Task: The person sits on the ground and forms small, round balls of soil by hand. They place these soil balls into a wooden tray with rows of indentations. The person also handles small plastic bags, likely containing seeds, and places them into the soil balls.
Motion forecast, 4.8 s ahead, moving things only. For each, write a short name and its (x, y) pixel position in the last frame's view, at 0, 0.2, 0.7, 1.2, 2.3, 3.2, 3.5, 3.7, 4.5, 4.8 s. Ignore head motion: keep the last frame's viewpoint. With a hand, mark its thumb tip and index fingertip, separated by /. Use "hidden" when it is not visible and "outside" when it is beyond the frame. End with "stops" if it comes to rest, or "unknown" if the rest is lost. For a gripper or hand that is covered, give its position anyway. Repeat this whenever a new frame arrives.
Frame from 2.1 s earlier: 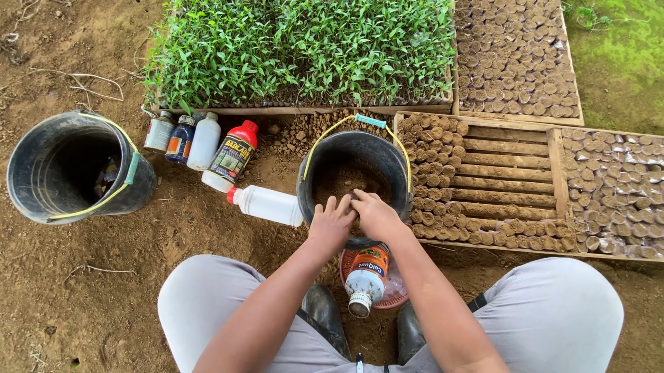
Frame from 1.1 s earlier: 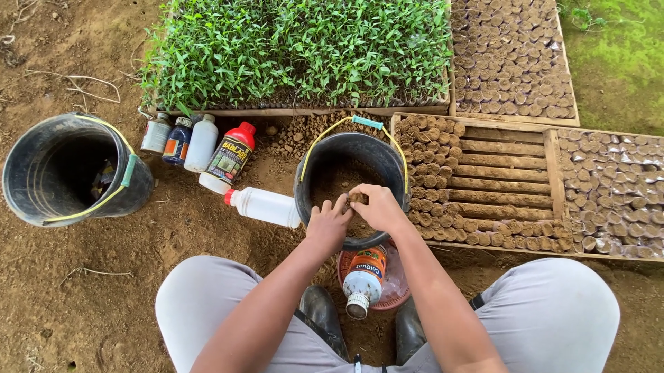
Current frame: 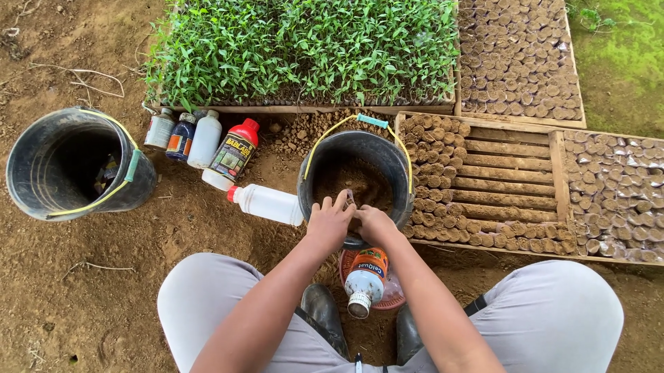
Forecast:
small clear plastic soil bag: (350, 196) (349, 196) (349, 197) (351, 196) (347, 200) (363, 192) (369, 193) (366, 190) (347, 197) (349, 194)
left hand: (340, 222)/(349, 209) (340, 223)/(349, 209) (341, 223)/(349, 211) (341, 221)/(349, 206) (340, 223)/(348, 208) (352, 227)/(359, 198) (359, 223)/(366, 194) (370, 212)/(354, 174) (356, 200)/(359, 184) (361, 200)/(362, 187)
right hand: (359, 229)/(354, 219) (363, 218)/(360, 213) (367, 200)/(351, 194) (363, 205)/(357, 209) (354, 203)/(345, 194) (366, 192)/(360, 185) (370, 191)/(363, 185) (374, 189)/(367, 183) (352, 202)/(347, 184) (357, 193)/(350, 193)

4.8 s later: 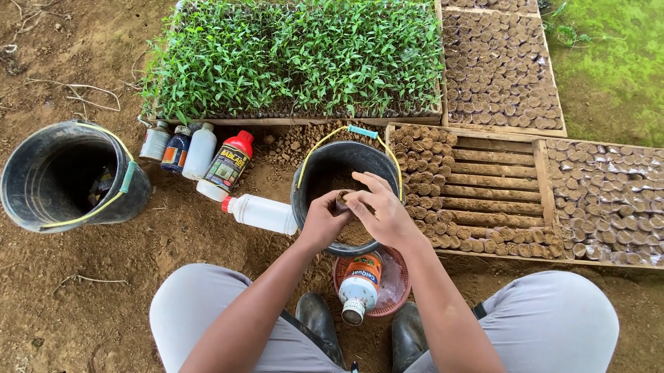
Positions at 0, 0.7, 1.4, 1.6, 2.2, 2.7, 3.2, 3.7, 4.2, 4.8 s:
small clear plastic soil bag: (342, 202) (344, 203) (343, 199) (341, 199) (343, 202) (345, 206) (344, 207) (347, 207) (345, 217) (352, 211)
left hand: (354, 208)/(355, 195) (358, 214)/(354, 196) (357, 207)/(350, 191) (356, 208)/(349, 191) (358, 213)/(352, 194) (357, 217)/(357, 202) (356, 216)/(359, 202) (362, 221)/(359, 201) (363, 225)/(357, 224) (358, 206)/(363, 204)
right hand: (350, 201)/(343, 201) (358, 196)/(345, 209) (336, 224)/(332, 215) (337, 231)/(337, 228) (413, 159)/(391, 172) (395, 151)/(372, 177) (385, 152)/(374, 184) (352, 173)/(348, 181) (331, 183)/(343, 184) (386, 173)/(372, 184)

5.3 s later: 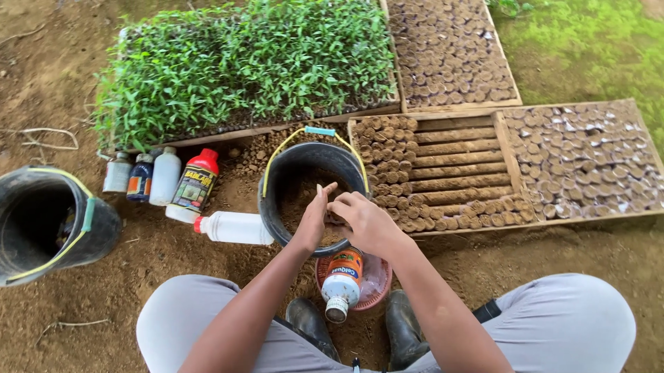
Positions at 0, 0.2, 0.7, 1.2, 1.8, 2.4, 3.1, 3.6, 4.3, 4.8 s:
small clear plastic soil bag: (334, 214) (347, 215) (425, 200) (433, 210) (434, 213) hidden hidden hidden hidden hidden
small clear plastic soil bag: hidden hidden hidden hidden hidden hidden hidden hidden (339, 209) (335, 194)
left hand: (319, 189)/(336, 184) (333, 187)/(346, 177) (361, 250)/(354, 225) (349, 252)/(341, 231) (348, 250)/(343, 230) (348, 250)/(343, 229) (342, 240)/(336, 216) (333, 253)/(322, 226) (331, 219)/(329, 200) (326, 204)/(318, 192)
right hand: (341, 229)/(331, 210) (350, 230)/(342, 209) (425, 208)/(424, 199) (436, 210)/(433, 206) (440, 221)/(430, 215) (439, 220)/(432, 213) (381, 212)/(386, 224) (378, 247)/(379, 247) (341, 209)/(340, 211) (344, 192)/(343, 197)

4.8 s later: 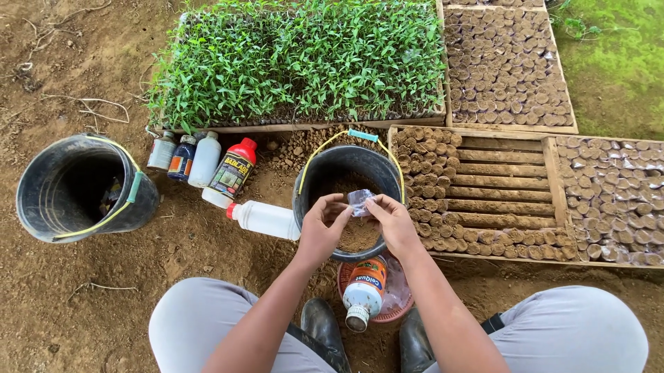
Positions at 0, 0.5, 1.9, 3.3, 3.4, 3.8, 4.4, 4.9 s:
small clear plastic soil bag: (359, 202) (363, 200) (358, 205) (338, 206) (339, 205) (339, 210) (336, 213) (341, 208)
left hand: (349, 212)/(343, 198) (360, 226)/(357, 213) (359, 226)/(356, 216) (342, 245)/(335, 220) (341, 246)/(336, 220) (337, 249)/(338, 221) (338, 251)/(336, 227) (337, 246)/(339, 219)
right hand: (368, 201)/(366, 206) (371, 197)/(369, 203) (366, 203)/(365, 208) (343, 220)/(346, 198) (344, 229)/(347, 210) (355, 233)/(353, 222) (346, 213)/(337, 205) (357, 227)/(347, 222)

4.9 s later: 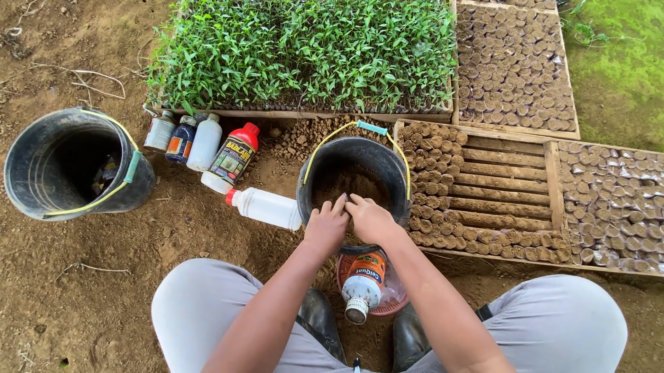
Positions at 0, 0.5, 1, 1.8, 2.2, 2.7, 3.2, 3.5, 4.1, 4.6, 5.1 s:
small clear plastic soil bag: (345, 200) (342, 199) (343, 202) (342, 203) (344, 204) (347, 202) (361, 202) (367, 202) (354, 198) (345, 207) (349, 206)
left hand: (340, 238)/(344, 211) (338, 243)/(341, 213) (340, 244)/(343, 216) (339, 244)/(342, 215) (339, 243)/(344, 216) (339, 240)/(345, 213) (353, 243)/(356, 215) (360, 234)/(366, 208) (365, 210)/(352, 185) (359, 214)/(359, 195) (360, 218)/(357, 197)
right hand: (363, 219)/(353, 214) (354, 235)/(357, 215) (355, 209)/(349, 201) (366, 213)/(355, 205) (362, 223)/(358, 220) (363, 209)/(347, 205) (367, 198)/(360, 191) (373, 197)/(366, 192) (363, 200)/(361, 194) (359, 212)/(355, 206) (355, 211)/(350, 209)

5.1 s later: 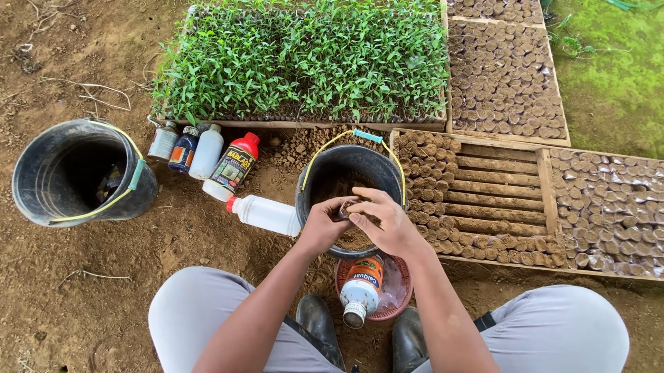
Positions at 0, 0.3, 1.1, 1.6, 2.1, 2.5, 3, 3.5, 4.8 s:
left hand: (358, 222)/(356, 201) (361, 225)/(357, 203) (358, 218)/(353, 198) (361, 218)/(356, 198) (360, 221)/(355, 199) (358, 222)/(356, 204) (358, 221)/(357, 202) (358, 225)/(355, 202) (353, 208)/(355, 197)
right hand: (353, 214)/(349, 212) (357, 210)/(344, 213) (367, 203)/(362, 200) (353, 232)/(355, 224) (409, 152)/(386, 179) (387, 155)/(371, 185) (389, 157)/(375, 191) (368, 168)/(358, 191) (358, 222)/(357, 218)

